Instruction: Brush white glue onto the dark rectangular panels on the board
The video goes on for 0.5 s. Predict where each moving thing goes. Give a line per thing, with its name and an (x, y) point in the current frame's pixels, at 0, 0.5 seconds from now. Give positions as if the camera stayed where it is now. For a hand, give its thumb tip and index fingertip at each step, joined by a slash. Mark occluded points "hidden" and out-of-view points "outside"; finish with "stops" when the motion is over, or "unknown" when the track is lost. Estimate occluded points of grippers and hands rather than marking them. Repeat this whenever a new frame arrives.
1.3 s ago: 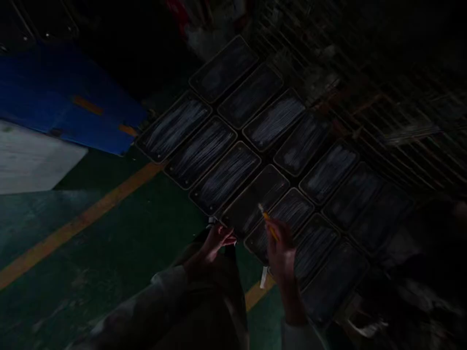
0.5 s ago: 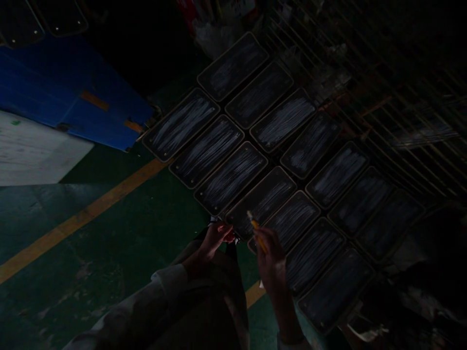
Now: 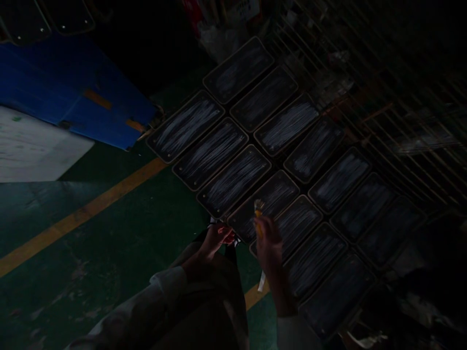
yellow-handled glue brush: (260, 220) (285, 200)
right hand: (257, 226)/(253, 219) (287, 203)/(284, 199)

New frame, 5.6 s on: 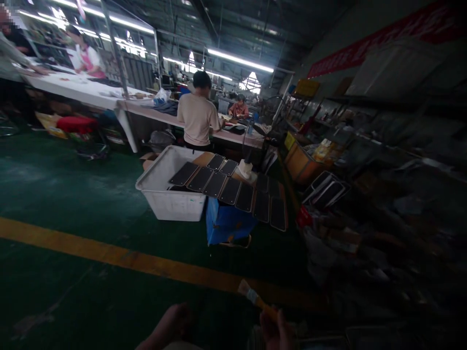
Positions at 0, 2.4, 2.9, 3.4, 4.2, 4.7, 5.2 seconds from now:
yellow-handled glue brush: (261, 304) (248, 166) (249, 166) (249, 168) (255, 171) stops
right hand: (278, 309)/(273, 308) (248, 165)/(248, 167) (248, 165)/(248, 167) (249, 168)/(247, 169) (257, 168)/(259, 171) (258, 172)/(260, 174) (259, 172)/(261, 176)

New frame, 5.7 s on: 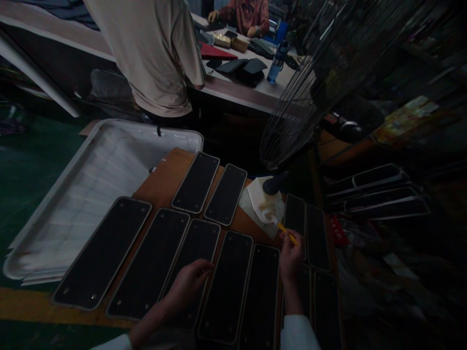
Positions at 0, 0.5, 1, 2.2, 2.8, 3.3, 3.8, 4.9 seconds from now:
yellow-handled glue brush: (283, 229) (273, 231) (258, 211) (237, 191) (237, 181) (231, 186) (227, 195) (223, 184)
left hand: (209, 271)/(214, 270) (207, 254)/(213, 254) (206, 227)/(216, 219) (207, 224)/(213, 219) (206, 226)/(214, 219) (206, 226)/(212, 220) stops
right hand: (288, 234)/(288, 232) (273, 242)/(267, 236) (262, 217)/(260, 213) (238, 193)/(236, 192) (239, 183)/(237, 182) (232, 189)/(230, 187) (230, 200)/(227, 196) (226, 187)/(223, 185)

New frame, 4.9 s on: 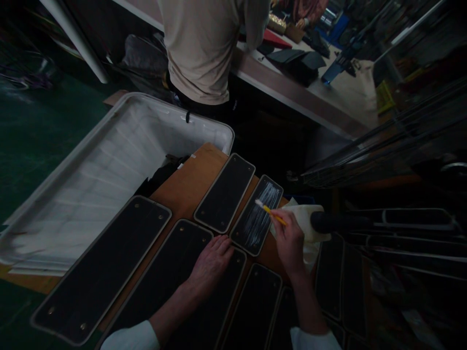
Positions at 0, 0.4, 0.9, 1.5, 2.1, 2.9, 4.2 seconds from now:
yellow-handled glue brush: (271, 212) (261, 213) (274, 239) (273, 233) (250, 166) (243, 174) (234, 163)
left hand: (229, 257)/(237, 249) (229, 257)/(236, 248) (227, 258)/(236, 251) (210, 243)/(220, 235) (197, 225)/(207, 218) (196, 225)/(206, 218) (192, 227)/(202, 219)
right hand: (274, 219)/(270, 214) (263, 221)/(258, 216) (276, 249)/(271, 243) (277, 238)/(273, 231) (252, 168)/(249, 166) (245, 178)/(243, 176) (234, 166)/(232, 165)

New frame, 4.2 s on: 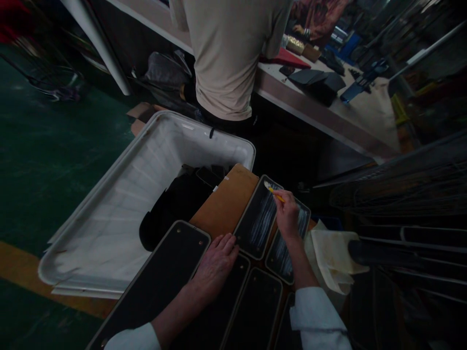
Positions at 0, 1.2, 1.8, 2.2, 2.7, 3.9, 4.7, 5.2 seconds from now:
yellow-handled glue brush: (275, 193) (266, 256) (264, 284) (216, 300) (169, 286) (127, 332) (146, 278) (98, 349)
left hand: (232, 256)/(240, 247) (220, 274)/(231, 262) outside/(79, 347) outside (90, 349)/(94, 346) (92, 346)/(90, 347) outside/(87, 348) outside/(90, 344)
right hand: (276, 197)/(272, 194) (269, 269)/(264, 260) (267, 297)/(261, 282) (222, 320)/(221, 302) (168, 299)/(167, 286) outside/(117, 343) (140, 297)/(141, 281) outside

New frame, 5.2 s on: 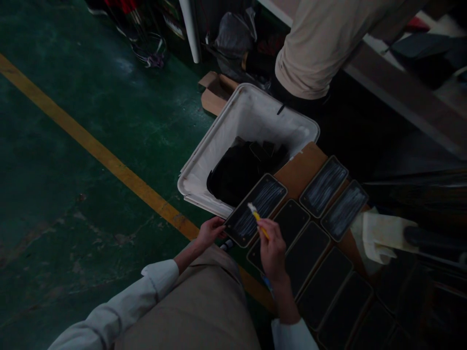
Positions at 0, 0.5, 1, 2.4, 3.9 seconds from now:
yellow-handled glue brush: (258, 220) (241, 236) (315, 246) (301, 248) (307, 234)
left hand: (228, 227)/(226, 226) (228, 226)/(226, 225) (232, 243)/(229, 242) (258, 262)/(253, 266) (258, 264)/(252, 265)
right hand: (259, 230)/(254, 223) (243, 246)/(234, 238) (315, 254)/(313, 246) (301, 259)/(295, 251) (308, 242)/(303, 233)

